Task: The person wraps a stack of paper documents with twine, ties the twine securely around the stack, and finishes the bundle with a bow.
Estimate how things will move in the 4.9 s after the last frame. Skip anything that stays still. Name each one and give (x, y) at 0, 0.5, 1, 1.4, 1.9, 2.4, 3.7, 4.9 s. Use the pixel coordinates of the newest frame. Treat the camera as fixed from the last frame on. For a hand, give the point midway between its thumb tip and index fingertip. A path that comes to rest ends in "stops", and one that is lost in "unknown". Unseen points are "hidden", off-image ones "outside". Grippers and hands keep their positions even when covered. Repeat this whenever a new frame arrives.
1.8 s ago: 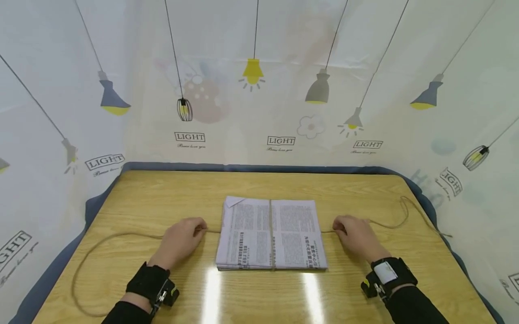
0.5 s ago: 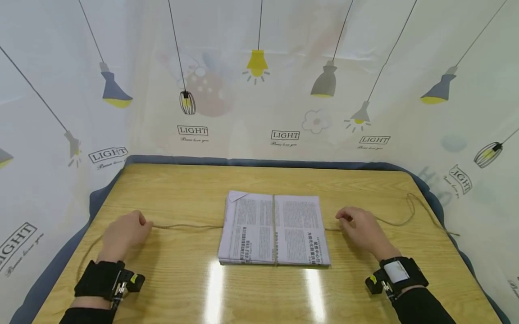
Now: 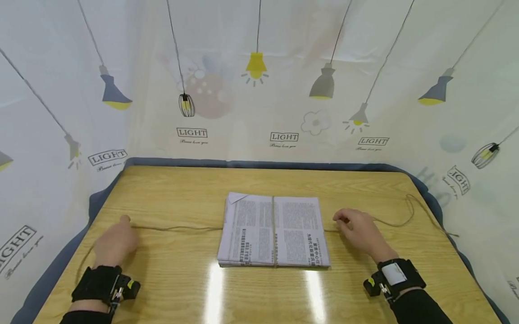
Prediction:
left hand: (135, 223) (120, 237) (142, 215) (173, 202) (189, 180) (254, 170) (258, 194) (245, 209)
right hand: (332, 217) (332, 218) (332, 219) (330, 219) (325, 212) (296, 184) (364, 171) (368, 205)

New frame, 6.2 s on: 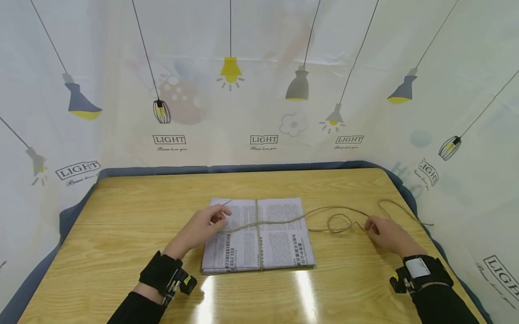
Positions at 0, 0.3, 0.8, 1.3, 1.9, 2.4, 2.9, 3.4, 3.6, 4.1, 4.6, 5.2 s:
length of brown twine: (259, 224) (259, 223) (259, 223) (259, 223) (259, 223) (269, 224) (269, 221) (266, 221) stops
left hand: (231, 215) (232, 215) (239, 212) (244, 214) (252, 213) (298, 201) (285, 196) (259, 191) (254, 191) (254, 196) (261, 209) (255, 189)
right hand: (362, 227) (364, 227) (352, 202) (373, 205) (357, 198) (312, 199) (325, 194) (363, 184) (371, 185) (382, 168) (371, 154) (304, 173)

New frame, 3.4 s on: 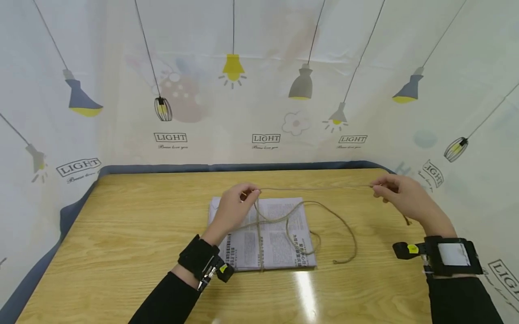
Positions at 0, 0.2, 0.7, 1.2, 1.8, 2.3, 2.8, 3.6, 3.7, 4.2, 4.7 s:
left hand: (261, 190) (256, 191) (255, 196) (262, 209) (256, 189) (267, 189) (260, 187) (239, 200) (239, 203) (247, 212) (249, 216)
right hand: (366, 185) (374, 186) (386, 169) (376, 155) (307, 173) (274, 193) (272, 194) unknown

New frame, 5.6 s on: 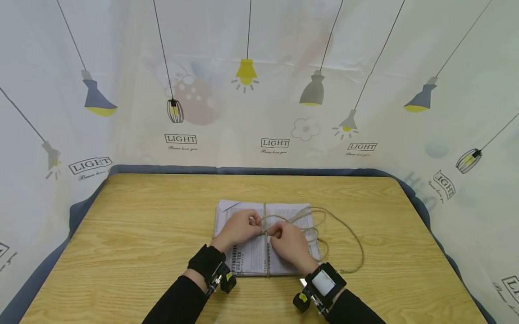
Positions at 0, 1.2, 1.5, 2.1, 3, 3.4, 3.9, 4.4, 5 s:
left hand: (261, 225) (267, 228) (279, 240) (281, 237) (286, 255) (286, 258) (278, 255) (266, 246) (252, 235)
right hand: (271, 232) (292, 239) (293, 243) (312, 215) (304, 210) (303, 209) (305, 209) (310, 214) (308, 229)

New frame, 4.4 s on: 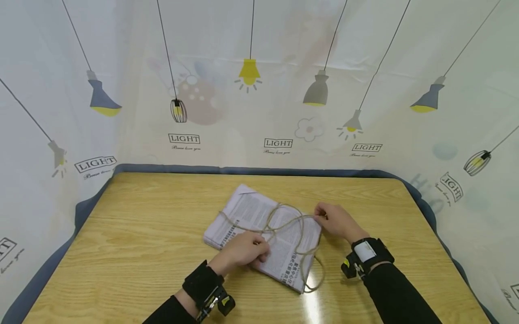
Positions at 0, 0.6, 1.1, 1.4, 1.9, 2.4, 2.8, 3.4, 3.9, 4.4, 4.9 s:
stack of printed papers: (267, 236) (269, 233) (270, 226) stops
length of brown twine: (272, 230) (271, 224) (272, 220) (272, 220) (272, 220) (271, 220) (271, 220) (271, 220) (278, 218) (279, 217) (273, 220)
left hand: (268, 247) (253, 236) (254, 225) (241, 224) (200, 232) (235, 228) (248, 226) (244, 216) (219, 212) (176, 218) (148, 231)
right hand: (313, 215) (311, 231) (308, 240) (313, 231) (319, 226) (297, 225) (291, 224) (292, 222) (306, 217) stops

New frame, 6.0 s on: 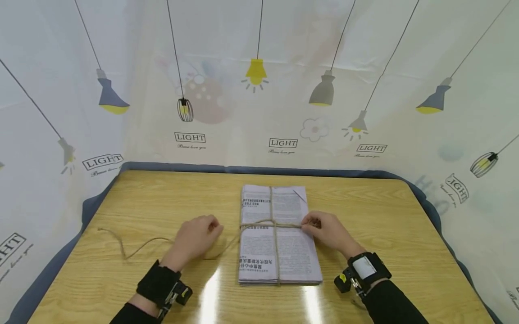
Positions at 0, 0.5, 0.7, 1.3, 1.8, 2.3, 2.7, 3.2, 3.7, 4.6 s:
left hand: (222, 225) (248, 231) (248, 236) (236, 235) (237, 236) (226, 236) (221, 235) (224, 240) (223, 242) (224, 250)
right hand: (301, 223) (303, 223) (305, 223) (305, 223) (307, 226) (315, 228) (331, 221) (331, 197) (352, 186) (306, 174)

